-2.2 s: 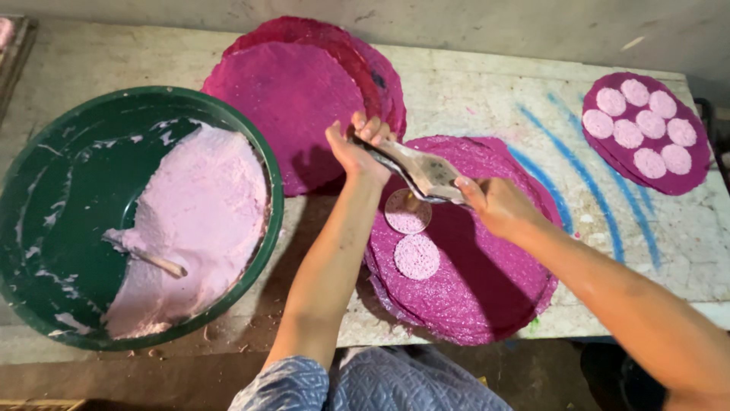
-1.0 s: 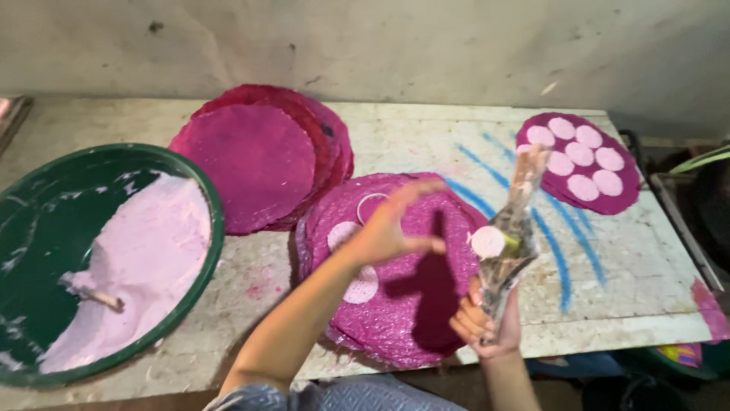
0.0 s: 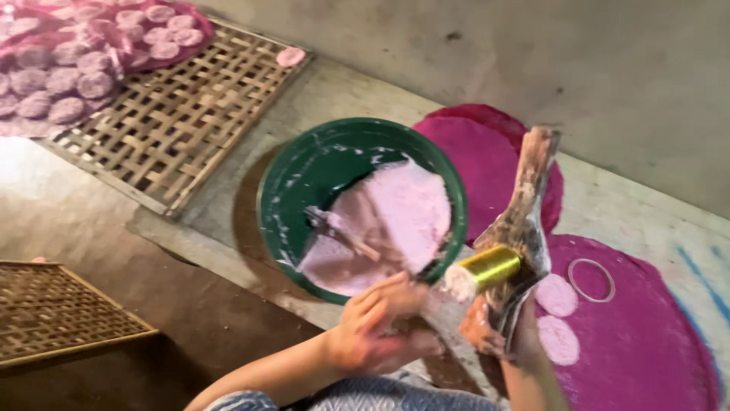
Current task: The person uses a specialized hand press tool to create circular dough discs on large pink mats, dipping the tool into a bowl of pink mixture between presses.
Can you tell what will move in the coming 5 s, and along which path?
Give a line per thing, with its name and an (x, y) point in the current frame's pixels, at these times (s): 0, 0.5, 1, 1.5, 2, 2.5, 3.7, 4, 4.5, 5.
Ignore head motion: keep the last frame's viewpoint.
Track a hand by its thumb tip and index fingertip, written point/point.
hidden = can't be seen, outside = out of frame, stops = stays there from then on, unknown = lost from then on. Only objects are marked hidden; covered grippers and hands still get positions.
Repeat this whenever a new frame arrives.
wooden press handle with brass barrel: (509, 260) (292, 273) (258, 340) (264, 235) (307, 239) (252, 173) (293, 187) (321, 222) (284, 190) (300, 185)
wooden press handle with white plunger: (532, 253) (324, 260) (279, 336) (371, 265) (371, 228) (275, 119) (321, 138) (366, 191) (314, 136) (308, 122)
wooden-handled spatula: (346, 239) (346, 239) (346, 239) (346, 239) (346, 239) (332, 222) (403, 255) (377, 220) (369, 207) (354, 218)
left hand: (428, 345)/(433, 333) (247, 311)/(238, 247) (287, 335)/(311, 310) (250, 266)/(280, 260) (304, 274)/(327, 262) (276, 181)/(263, 150) (311, 186)/(298, 160) (322, 232)/(340, 191) (308, 191)/(302, 172) (315, 191)/(286, 135)
right hand: (538, 284)/(482, 322) (357, 302)/(363, 299) (279, 329)/(314, 316) (411, 256)/(413, 245) (388, 254)/(362, 246) (342, 243)/(346, 225) (433, 271)/(418, 258) (406, 232)/(386, 209) (398, 250)/(395, 236) (366, 243)/(367, 220)

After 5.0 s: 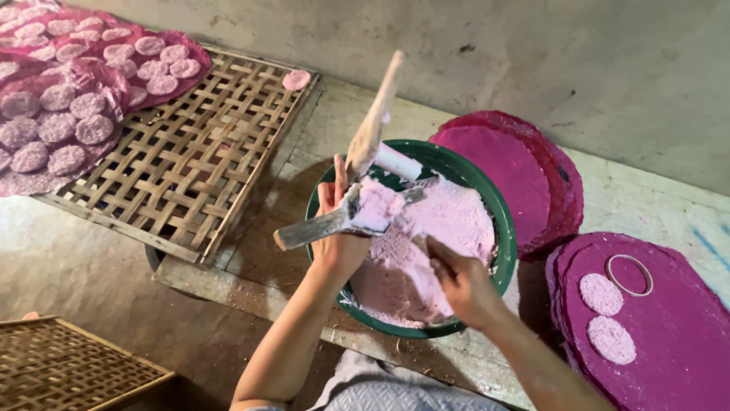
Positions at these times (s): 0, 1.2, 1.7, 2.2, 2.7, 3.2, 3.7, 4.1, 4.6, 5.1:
wooden press handle with brass barrel: (363, 212) (377, 247) (353, 198) (347, 173) (515, 295) (632, 364) (721, 306) outside outside (727, 294)
wooden press handle with white plunger: (365, 146) (419, 216) (368, 139) (352, 122) (629, 257) outside outside outside outside outside
wooden-handled spatula: (413, 236) hidden (401, 241) (411, 247) (412, 263) stops
stack of round magenta mats with a few dough discs: (644, 322) (644, 322) (644, 322) (644, 322) (644, 322) (644, 322) (644, 322) (601, 318) (649, 308) (691, 303)
left hand: (376, 216)/(345, 162) (394, 251)/(405, 225) (369, 199)/(342, 151) (333, 163)/(325, 138) (512, 323)/(540, 308) (654, 406)/(646, 379) (683, 320)/(706, 291) (552, 236)/(548, 229) (580, 312)/(549, 278) (668, 288)/(648, 256)
right hand: (437, 263)/(431, 238) (432, 271)/(431, 262) (425, 267)/(417, 246) (435, 277)/(427, 262) (699, 265)/(612, 206) outside outside outside outside outside

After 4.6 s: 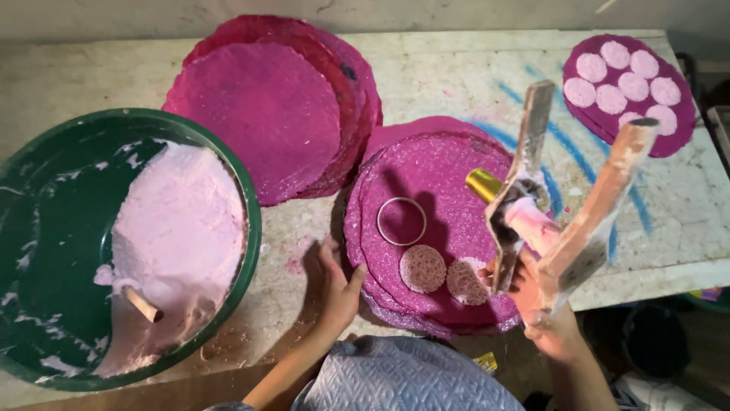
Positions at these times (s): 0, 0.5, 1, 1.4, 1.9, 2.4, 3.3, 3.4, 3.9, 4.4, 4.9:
wooden press handle with brass barrel: (510, 208) (447, 224) (423, 242) (419, 226) (396, 227) (398, 208) (396, 202) (399, 201) (509, 214) (537, 227) (437, 211)
wooden press handle with white plunger: (576, 249) (510, 241) (490, 230) (460, 207) (429, 208) (429, 194) (427, 188) (437, 193) (570, 234) (596, 252) (476, 194)
thin white ring mold: (401, 221) (401, 221) (401, 221) (401, 221) (401, 221) (401, 221) (401, 221) (401, 221) (398, 234) (415, 179) (414, 175)
left hand: (364, 263)/(334, 234) (403, 231)/(393, 194) (346, 180)/(377, 140) (333, 154)/(357, 135) (320, 150)/(337, 146) (329, 122)/(345, 126) (333, 112)/(352, 114) (333, 101)/(375, 106) (391, 268)/(400, 196) (406, 187)/(416, 152) (358, 104)/(421, 95)
right hand: (532, 314)/(510, 242) (530, 306)/(465, 274) (554, 267)/(514, 287) (507, 230)/(499, 253) (462, 222)/(467, 271) (462, 219)/(474, 249) (465, 216)/(462, 240) (470, 226)/(454, 244) (580, 285)/(523, 222) (603, 306)/(543, 242) (510, 214)/(483, 251)

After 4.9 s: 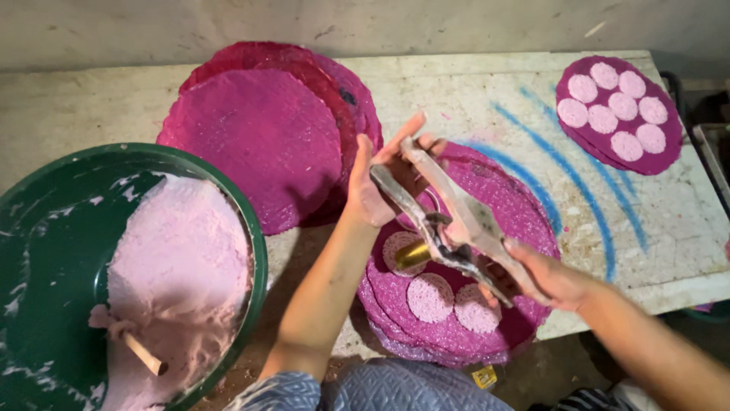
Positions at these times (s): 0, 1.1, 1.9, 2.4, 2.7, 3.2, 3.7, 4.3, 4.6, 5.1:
wooden press handle with brass barrel: (439, 242) (413, 195) (424, 193) (510, 207) (577, 269) (558, 275) outside outside outside outside
wooden press handle with white plunger: (477, 225) (431, 178) (439, 177) (542, 217) (606, 282) (590, 291) outside (196, 356) outside outside
thin white ring mold: (420, 205) (420, 205) (420, 205) (406, 218) (405, 208) (450, 219) stops
wooden-handled spatula: (136, 346) (136, 346) (136, 346) (136, 346) (136, 346) (136, 346) (136, 346) (136, 346) (136, 346) (87, 307)
left hand: (358, 140)/(419, 129) (336, 120)/(354, 130) (346, 118)/(366, 128) (424, 230)/(391, 177) (418, 230)/(391, 174) (509, 297)/(544, 230) outside outside outside outside
right hand: (511, 242)/(486, 279) (460, 194)/(459, 210) (463, 192)/(472, 221) (558, 257)/(506, 240) (619, 325)/(565, 282) (557, 336)/(546, 324) outside (253, 321)/(226, 310) (141, 348)/(137, 280) (132, 296)/(138, 294)

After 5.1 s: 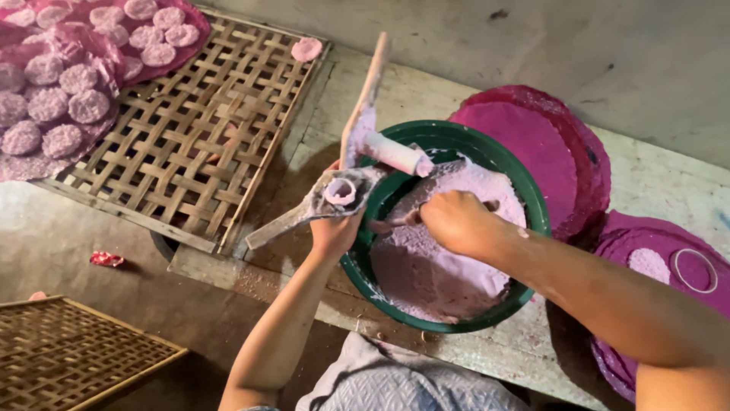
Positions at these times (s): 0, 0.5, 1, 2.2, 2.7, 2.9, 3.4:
wooden press handle with brass barrel: (340, 193) (347, 192) (390, 209) (383, 213) (394, 214) (379, 191) (401, 192)
wooden press handle with white plunger: (360, 135) (369, 134) (429, 158) (428, 172) (439, 179) (413, 128) (419, 111)
wooden-handled spatula: (413, 217) (407, 250) (501, 261) (481, 217) (458, 225) (467, 186) (450, 211)
left hand: (369, 191)/(350, 164) (375, 188)/(356, 160) (408, 216)/(407, 179) (403, 226)/(404, 181) (408, 216)/(405, 189) (402, 189)/(391, 153) (410, 199)/(407, 165)
right hand: (441, 222)/(440, 223) (435, 261)/(432, 259) (534, 277)/(520, 269) (551, 261)/(519, 229) (490, 250)/(472, 230) (497, 227)/(487, 207) (467, 242)/(462, 222)

